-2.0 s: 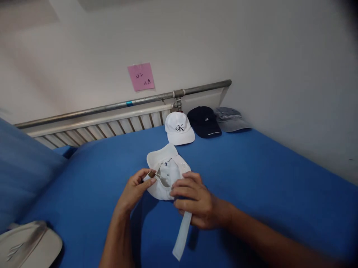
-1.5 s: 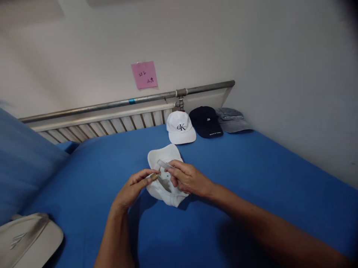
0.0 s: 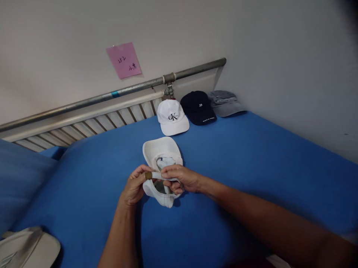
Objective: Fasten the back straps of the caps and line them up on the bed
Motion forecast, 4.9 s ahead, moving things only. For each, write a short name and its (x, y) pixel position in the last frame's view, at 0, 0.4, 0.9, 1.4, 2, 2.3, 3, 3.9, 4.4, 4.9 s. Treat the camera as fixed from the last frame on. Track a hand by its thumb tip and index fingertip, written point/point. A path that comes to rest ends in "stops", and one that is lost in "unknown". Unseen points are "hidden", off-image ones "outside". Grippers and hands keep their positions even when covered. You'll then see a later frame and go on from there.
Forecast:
left hand: (150, 172)/(150, 173) (152, 173)/(152, 171) (153, 174)/(152, 173) (154, 174)/(153, 172) (156, 172)/(155, 172) (155, 173)/(154, 171) (157, 172)/(155, 170) (158, 173)/(157, 171) (159, 180)/(159, 172) (161, 183)/(161, 176)
right hand: (161, 177)/(162, 178) (159, 177)/(161, 179) (159, 178)/(161, 179) (161, 178)/(163, 176) (159, 174)/(159, 176) (161, 175)/(160, 173) (160, 176)/(163, 174) (163, 175)/(162, 170) (166, 179)/(164, 171) (168, 182)/(165, 173)

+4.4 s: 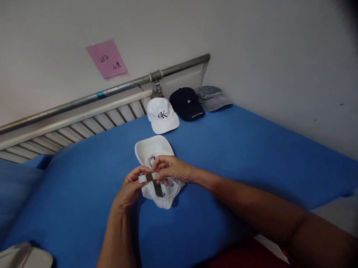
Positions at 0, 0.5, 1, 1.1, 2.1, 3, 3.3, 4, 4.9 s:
white cap with navy pony logo: (158, 170) (159, 172) (159, 172) (158, 172) (155, 175) (155, 175) (154, 175) (155, 181) (152, 178)
left hand: (150, 179)/(149, 171) (151, 181)/(151, 174) (153, 182)/(151, 175) (153, 182)/(150, 175) (148, 179)/(150, 178) (147, 184)/(140, 186) (148, 184)/(141, 186) (151, 192)/(159, 187) (148, 175)/(148, 170)
right hand: (156, 177)/(154, 169) (158, 179)/(155, 171) (159, 180)/(156, 172) (161, 181)/(156, 172) (156, 181)/(155, 177) (151, 180)/(158, 183) (151, 179)/(160, 182) (159, 178)/(162, 180) (157, 180)/(150, 181)

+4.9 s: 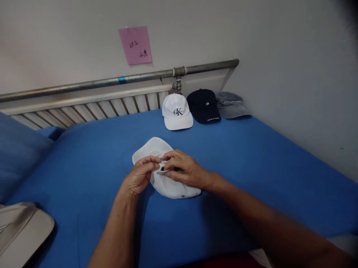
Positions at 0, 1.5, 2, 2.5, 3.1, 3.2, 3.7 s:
white cap with navy pony logo: (164, 170) (164, 170) (164, 170) (164, 170) (170, 170) stops
left hand: (161, 166)/(160, 161) (167, 166)/(163, 161) (169, 166)/(165, 161) (168, 166)/(164, 161) (166, 169)/(167, 162) (167, 170)/(169, 166) (163, 173)/(162, 177)
right hand: (169, 173)/(163, 172) (173, 169)/(175, 174) (170, 170)/(170, 174) (169, 169)/(170, 167) (180, 164)/(179, 161) (182, 164)/(180, 160) (186, 165)/(183, 158)

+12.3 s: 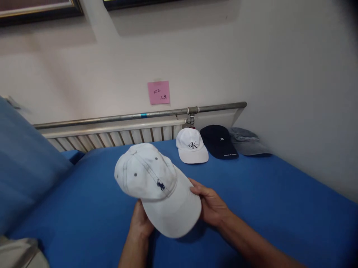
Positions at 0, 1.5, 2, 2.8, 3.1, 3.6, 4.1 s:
white cap with navy pony logo: (156, 188) (166, 146) stops
beige Adidas cap: (20, 254) hidden hidden outside outside (194, 196) (206, 181)
left hand: (155, 187)/(161, 185) (177, 188)/(176, 189) (176, 188)/(175, 189) outside outside (171, 224)/(188, 212) (152, 190)/(156, 182)
right hand: (189, 190)/(183, 180) (167, 171)/(166, 165) (168, 174)/(167, 171) (179, 195)/(175, 195) (181, 199)/(178, 198) (212, 182)/(202, 177) (218, 202)/(213, 204)

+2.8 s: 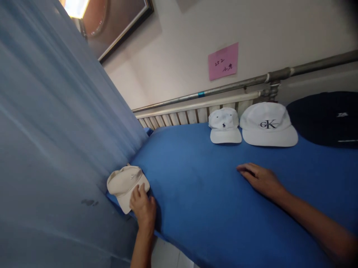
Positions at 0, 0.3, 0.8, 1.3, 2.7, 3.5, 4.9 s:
beige Adidas cap: (128, 187) (132, 175) (264, 164) (285, 150) (257, 175) (261, 170) (253, 172)
left hand: (149, 194)/(145, 184) (140, 186)/(141, 176) (230, 185)/(252, 180) (212, 158)/(215, 154) (231, 181)/(234, 176) (242, 199)/(251, 201) (238, 178)/(235, 182)
right hand: (241, 171)/(235, 171) (243, 174)/(238, 173) (297, 161)/(279, 155) (303, 181)/(292, 180) (278, 175)/(270, 176) (258, 198)/(253, 199) (260, 183)/(249, 182)

